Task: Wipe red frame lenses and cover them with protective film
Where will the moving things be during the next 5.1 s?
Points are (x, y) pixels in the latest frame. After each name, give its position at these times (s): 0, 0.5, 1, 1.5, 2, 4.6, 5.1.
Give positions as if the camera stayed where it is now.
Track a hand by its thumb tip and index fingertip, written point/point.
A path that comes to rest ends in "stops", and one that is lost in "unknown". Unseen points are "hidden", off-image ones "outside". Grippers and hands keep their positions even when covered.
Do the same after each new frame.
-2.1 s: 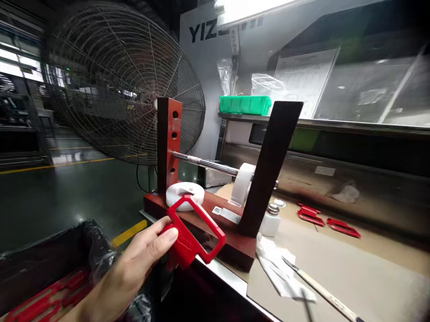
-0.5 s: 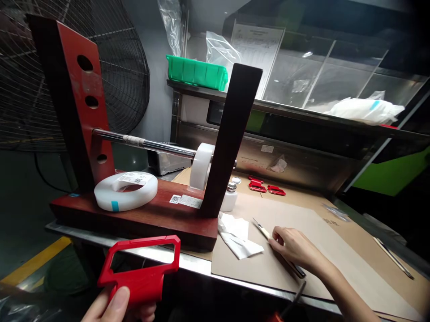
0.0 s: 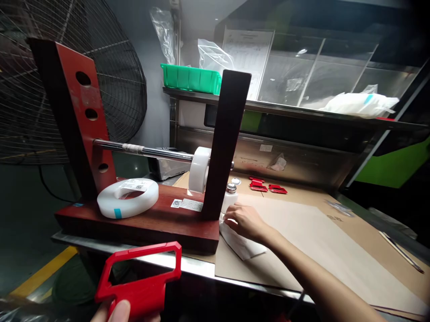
red plastic lens frame: hidden hidden (160, 229) (152, 234) (157, 235) hidden hidden
white wiping cloth: (241, 242) (231, 250) outside outside outside (239, 187) (245, 186)
right hand: (227, 220)/(224, 223) (221, 227)/(225, 239) (168, 281)/(162, 289) (162, 286)/(163, 301) outside (239, 196)/(244, 200) (245, 194)/(252, 198)

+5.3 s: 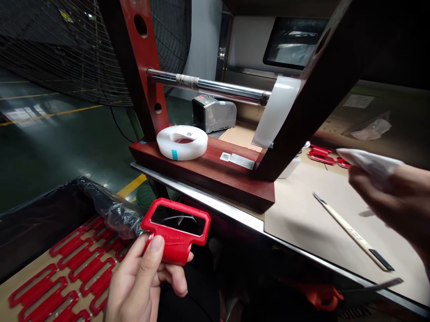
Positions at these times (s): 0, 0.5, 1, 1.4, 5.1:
red plastic lens frame: (175, 229) (199, 245) (207, 248) (210, 249) hidden
white wiping cloth: (310, 170) (280, 276) (263, 280) (264, 284) hidden
left hand: (168, 236)/(178, 250) (186, 244)/(199, 268) (195, 248)/(204, 270) (195, 250)/(203, 269) unknown

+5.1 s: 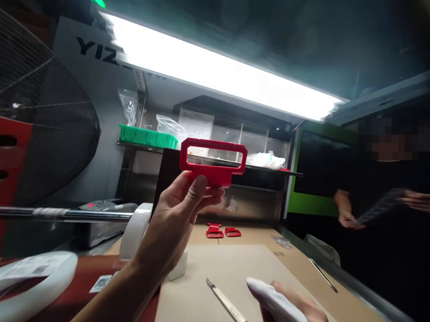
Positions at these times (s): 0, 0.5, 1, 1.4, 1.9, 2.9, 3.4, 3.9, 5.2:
red plastic lens frame: (212, 162) (262, 95) (270, 87) (275, 83) (264, 84) (262, 90) (258, 94) (257, 93) (254, 110)
white wiping cloth: hidden (333, 230) (367, 148) (355, 126) (328, 145) (328, 140) (344, 136) (328, 140) (338, 133)
left hand: (208, 175)/(214, 178) (252, 113)/(264, 122) (259, 105)/(268, 116) (262, 104)/(274, 114) (255, 97)/(262, 113) (255, 102)/(259, 116) (252, 104)/(254, 121) (247, 106)/(254, 124) (251, 122)/(253, 132)

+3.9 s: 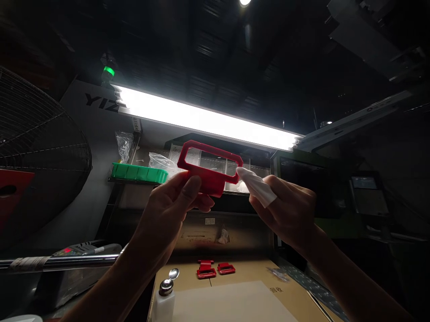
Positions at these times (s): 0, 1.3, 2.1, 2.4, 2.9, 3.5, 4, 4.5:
red plastic lens frame: (210, 167) (210, 174) (219, 175) (218, 174) (215, 175) (204, 168) stops
white wiping cloth: (257, 187) (260, 183) (226, 209) (221, 208) (213, 213) (232, 204) (235, 203) (232, 209)
left hand: (203, 176)/(211, 182) (207, 183)/(212, 185) (217, 184)/(220, 188) (219, 184)/(219, 188) (213, 185)/(218, 184) (201, 177)/(211, 180) (199, 177)/(209, 179) (199, 178)/(209, 182)
right hand: (253, 189)/(249, 188) (257, 187)/(249, 184) (233, 209)/(226, 210) (229, 209)/(227, 217) (224, 214)/(219, 216) (236, 207)/(236, 213) (241, 206)/(237, 206) (237, 211)/(235, 216)

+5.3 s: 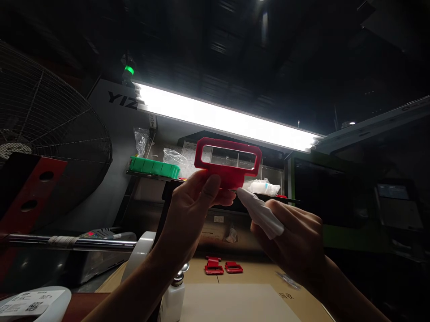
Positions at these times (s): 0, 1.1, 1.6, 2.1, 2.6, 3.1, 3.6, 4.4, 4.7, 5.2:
red plastic lens frame: (227, 164) outside hidden hidden outside outside outside outside stops
white wiping cloth: (261, 213) outside outside stops
roll of clear protective film: (142, 253) (142, 253) (142, 253) (142, 253) (142, 253) (143, 262) stops
right hand: (254, 217)/(250, 220) outside outside outside (144, 316)/outside (130, 298)/(132, 312) outside outside outside outside

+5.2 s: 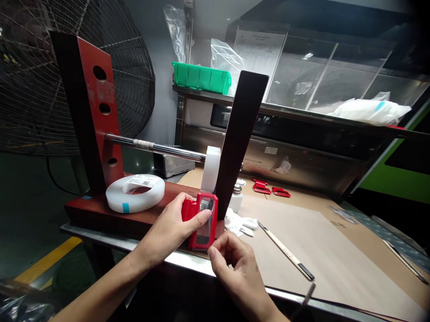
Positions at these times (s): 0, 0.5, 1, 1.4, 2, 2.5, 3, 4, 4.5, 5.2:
red plastic lens frame: (202, 221) (202, 221) (201, 222) (200, 222) (198, 221) (198, 223) (196, 225) (193, 227) (190, 237) (202, 244)
slim cream utility knife: (286, 250) (286, 250) (286, 250) (286, 250) (282, 244) (278, 214) (235, 201) (230, 204) (275, 234) hidden
left hand: (210, 208)/(199, 209) (211, 209)/(200, 211) (212, 207)/(199, 210) (210, 208)/(198, 210) (209, 209)/(196, 212) (202, 197)/(195, 213) (202, 199)/(195, 213) (200, 201)/(191, 218) (200, 209)/(187, 226) (209, 214)/(200, 232)
right hand: (209, 249)/(214, 260) (214, 254)/(209, 232) (217, 260)/(195, 242) (225, 251)/(209, 227) (281, 239)/(285, 248) (274, 217)/(267, 214) (234, 202)/(230, 200) (235, 205)/(229, 204) (273, 234)/(272, 231) (261, 240)/(247, 226)

